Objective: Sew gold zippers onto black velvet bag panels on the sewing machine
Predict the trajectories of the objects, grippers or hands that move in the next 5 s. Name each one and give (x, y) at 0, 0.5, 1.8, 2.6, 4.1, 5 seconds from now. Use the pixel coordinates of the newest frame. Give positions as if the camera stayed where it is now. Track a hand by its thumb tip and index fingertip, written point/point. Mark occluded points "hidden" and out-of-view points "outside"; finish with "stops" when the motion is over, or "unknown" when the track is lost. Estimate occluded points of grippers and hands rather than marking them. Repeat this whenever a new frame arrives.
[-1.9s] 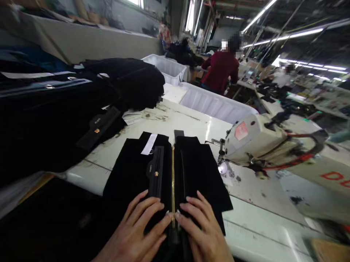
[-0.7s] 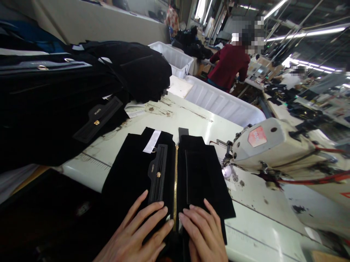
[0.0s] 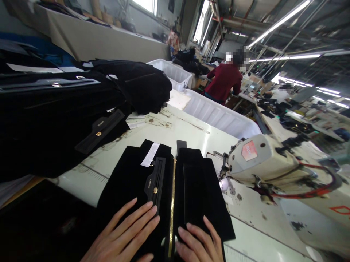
black velvet bag panel with gold zipper: (173, 202) (173, 203) (174, 210) (176, 205) (170, 218) (167, 216)
left hand: (146, 241)/(161, 222) (152, 244)/(162, 221) (175, 220)/(178, 179) (176, 209)/(176, 176) (165, 230)/(182, 212) (166, 234)/(180, 211)
right hand: (185, 243)/(176, 245) (191, 241)/(177, 235) (188, 214)/(180, 199) (183, 220)/(181, 197) (216, 258)/(207, 246) (214, 249)/(207, 233)

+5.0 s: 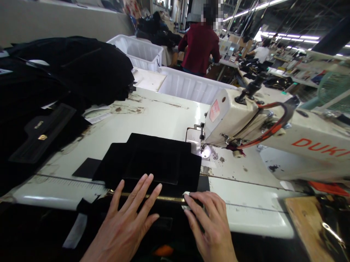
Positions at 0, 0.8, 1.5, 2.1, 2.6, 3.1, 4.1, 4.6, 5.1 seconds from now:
black velvet bag panel with gold zipper: (147, 196) (151, 188) (149, 183) (149, 179) (149, 179) (149, 178) (150, 184) (123, 207) (134, 213)
left hand: (151, 210)/(162, 188) (161, 237)/(156, 205) (134, 215)/(151, 207) (143, 220)/(151, 212) (136, 219)/(149, 214) (135, 221)/(146, 216) (138, 220)/(157, 200) unknown
right hand: (195, 209)/(187, 198) (173, 234)/(170, 218) (167, 234)/(159, 222) (160, 228)/(155, 215) (159, 228)/(155, 219) (159, 230)/(155, 216) (190, 169)/(192, 166) (161, 184)/(166, 195) (162, 216)/(166, 212)

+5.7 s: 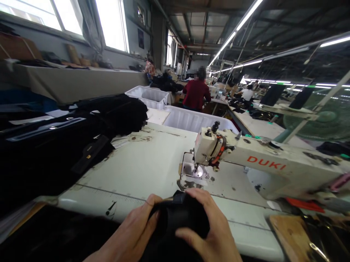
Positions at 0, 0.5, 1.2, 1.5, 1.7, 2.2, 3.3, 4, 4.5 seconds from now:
black velvet bag panel with gold zipper: (168, 227) (176, 241) (173, 245) (172, 253) outside (166, 261) outside (172, 254) (181, 243)
left hand: (157, 214)/(166, 204) (166, 225)/(176, 218) (174, 224)/(182, 219) (177, 227)/(172, 238) (185, 236)/(184, 238) (168, 220)/(175, 231) (175, 241)/(183, 233) (165, 226)/(182, 225) (164, 221)/(179, 216)
right hand: (179, 232)/(189, 195) (211, 240)/(196, 218) (202, 224)/(199, 219) (200, 220)/(206, 235) (188, 216)/(194, 234) (181, 253)/(183, 243) (182, 245)/(184, 254) (200, 234)/(205, 237) unknown

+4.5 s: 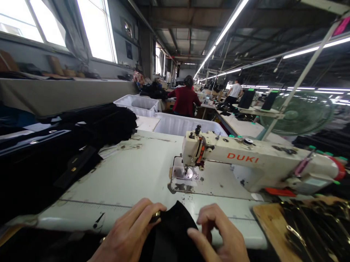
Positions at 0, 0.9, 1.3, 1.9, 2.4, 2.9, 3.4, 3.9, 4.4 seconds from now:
black velvet bag panel with gold zipper: (167, 237) (158, 259) outside outside outside outside outside outside (135, 198)
left hand: (152, 219)/(166, 213) (147, 241)/(157, 242) unknown

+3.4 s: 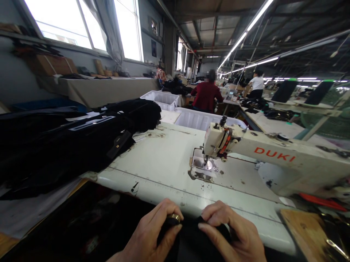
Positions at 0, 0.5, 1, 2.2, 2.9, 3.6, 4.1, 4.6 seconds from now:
black velvet bag panel with gold zipper: (186, 242) (157, 213) (162, 175) (159, 173) (157, 169) (174, 173) (178, 174) (182, 177)
left hand: (177, 221)/(181, 224) (184, 182)/(192, 182) (144, 180)/(143, 178) (141, 192)/(149, 192) unknown
right hand: (204, 225)/(213, 233) (198, 199)/(204, 208) (167, 210)/(175, 190) (168, 185)/(166, 189) (150, 188)/(153, 192) (219, 167)/(220, 172) (191, 196)/(184, 185) (197, 188)/(198, 198)

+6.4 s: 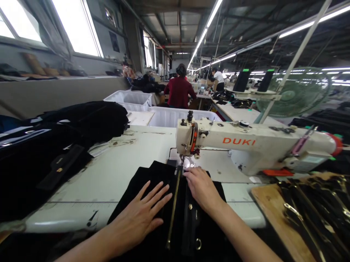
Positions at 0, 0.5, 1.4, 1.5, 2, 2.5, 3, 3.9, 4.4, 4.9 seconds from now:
black velvet bag panel with gold zipper: (174, 205) (184, 191) (186, 182) (184, 179) (184, 173) (184, 172) (184, 176) (184, 178) (184, 176) (158, 175)
left hand: (159, 215)/(174, 197) (175, 195)/(182, 177) (178, 191)/(189, 175) (179, 191)/(188, 169) (179, 187)/(185, 171) (172, 174)/(181, 173) (175, 188)/(183, 174) (172, 184)/(185, 173) (177, 190)/(186, 170) (151, 175)/(168, 173)
right hand: (187, 179)/(181, 177) (189, 183)/(182, 174) (189, 178)/(184, 171) (189, 174)/(184, 166) (190, 169)/(187, 168) (188, 170)/(184, 167) (190, 171)/(184, 168) (190, 175)/(184, 169) (190, 173)/(185, 168) (179, 184)/(177, 182)

